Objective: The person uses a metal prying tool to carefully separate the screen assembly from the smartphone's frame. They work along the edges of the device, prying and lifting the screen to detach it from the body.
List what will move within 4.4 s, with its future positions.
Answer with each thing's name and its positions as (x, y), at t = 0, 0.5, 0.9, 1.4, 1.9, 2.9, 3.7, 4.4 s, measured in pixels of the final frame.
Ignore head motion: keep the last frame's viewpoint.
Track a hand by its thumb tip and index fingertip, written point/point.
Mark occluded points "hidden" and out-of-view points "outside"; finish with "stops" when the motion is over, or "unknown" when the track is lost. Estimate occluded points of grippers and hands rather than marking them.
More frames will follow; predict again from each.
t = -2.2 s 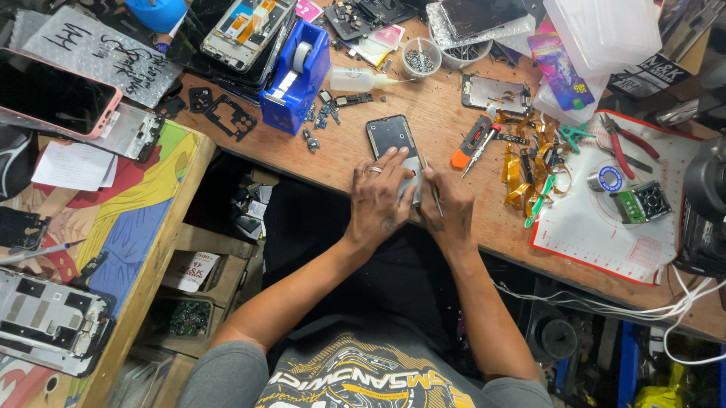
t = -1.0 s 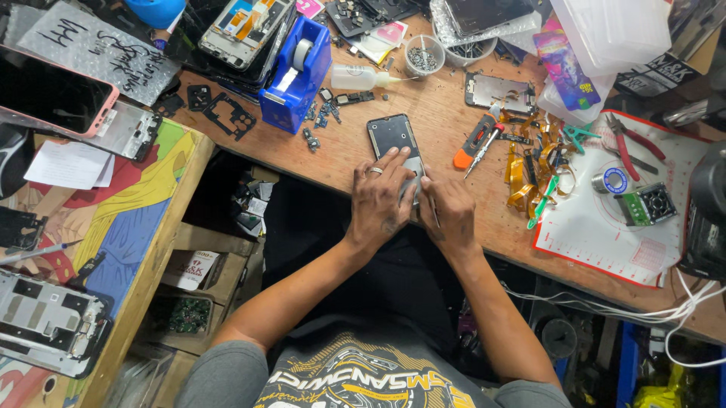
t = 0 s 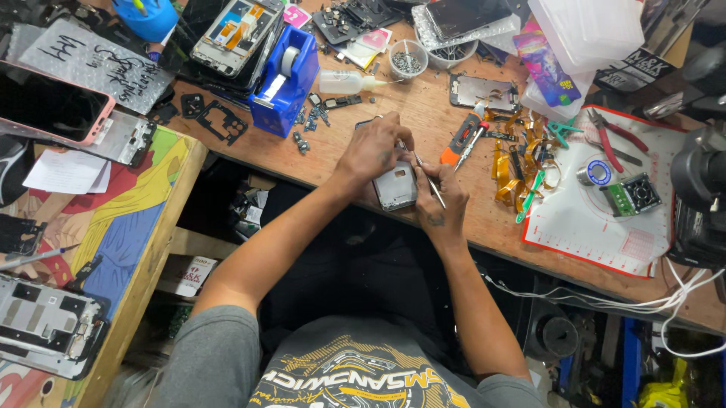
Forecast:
metal prying tool: (431, 184) (422, 190) (422, 192) (423, 191) (418, 192) (418, 192) (444, 180) (440, 182)
left hand: (409, 156)/(408, 147) (406, 141)/(404, 137) (405, 141)/(404, 138) (405, 140)/(403, 137) (404, 140)/(403, 137) (406, 140)/(404, 139) (407, 148)/(410, 147) (407, 138)/(407, 138)

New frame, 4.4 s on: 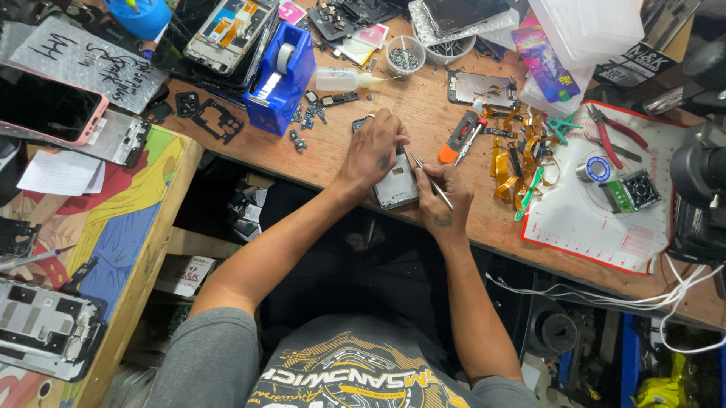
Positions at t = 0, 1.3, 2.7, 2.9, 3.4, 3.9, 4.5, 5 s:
metal prying tool: (433, 182) (428, 185) (411, 183) (416, 191) (419, 194) (422, 190) (422, 168) (421, 190)
left hand: (399, 138)/(399, 139) (405, 154)/(398, 148) (392, 152)/(397, 139) (391, 152)/(394, 140) (391, 152)/(394, 136) (395, 154)/(388, 124) (393, 156)/(387, 120) (393, 154)/(384, 116)
right hand: (419, 171)/(423, 171) (418, 173)/(421, 175) (409, 175)/(408, 168) (409, 181)/(410, 175) (410, 184)/(415, 180) (413, 179)/(418, 177) (409, 155)/(413, 159) (410, 172)/(415, 179)

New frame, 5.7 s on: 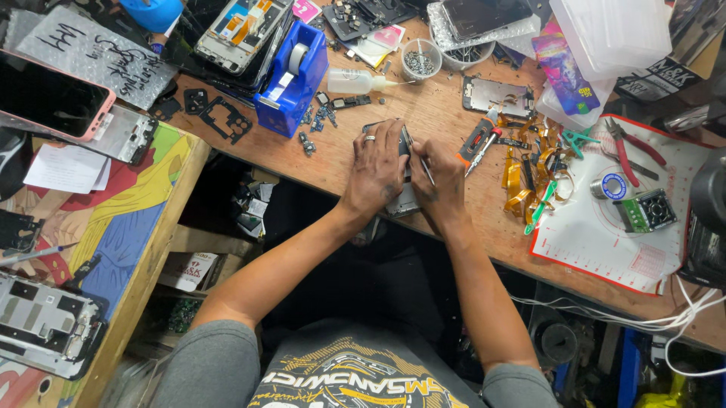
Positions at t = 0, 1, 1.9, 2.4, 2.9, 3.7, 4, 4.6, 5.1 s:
metal prying tool: (424, 165) (428, 156) (420, 169) (421, 157) (434, 165) (421, 183) (428, 167) (428, 181) (440, 157)
left hand: (406, 160)/(398, 120) (408, 160)/(402, 142) (405, 157)/(400, 142) (404, 159)/(399, 140) (406, 161)/(400, 137) (406, 160)/(394, 130) (405, 161)/(394, 133) (407, 163)/(397, 136) (408, 164)/(399, 138)
right hand: (414, 150)/(419, 154) (416, 139)/(422, 141) (411, 154)/(412, 146) (412, 142)/(415, 141) (422, 151)/(428, 149) (411, 164)/(415, 158) (415, 151)/(421, 155) (418, 160)/(423, 164) (419, 140)/(422, 143)

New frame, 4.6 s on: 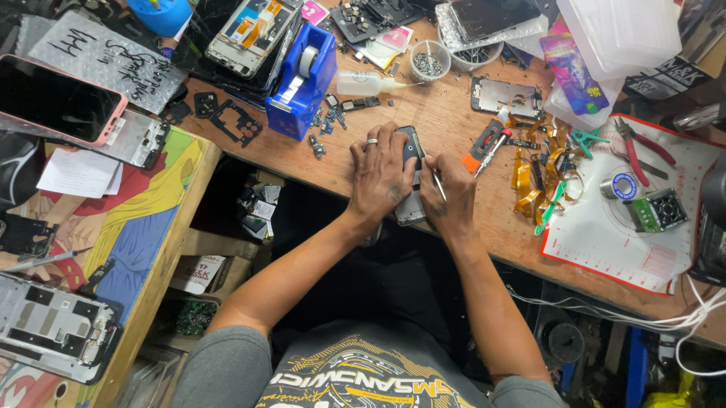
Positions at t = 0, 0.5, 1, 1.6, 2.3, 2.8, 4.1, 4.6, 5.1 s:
metal prying tool: (437, 181) (447, 158) (458, 158) (431, 168) (459, 133) (452, 125) (454, 136) (451, 145) (451, 152)
left hand: (415, 164)/(405, 137) (417, 165)/(407, 140) (415, 164)/(405, 140) (413, 164)/(405, 141) (416, 166)/(406, 147) (414, 165)/(404, 147) (414, 165)/(403, 146) (410, 155)/(407, 141) (403, 160)/(401, 157)
right hand: (426, 161)/(431, 165) (427, 141)/(430, 144) (439, 146)/(441, 145) (420, 150)/(426, 152) (438, 128)/(441, 126) (437, 122)/(436, 121) (432, 130)/(438, 129) (438, 143)/(444, 140) (440, 152)/(446, 151)

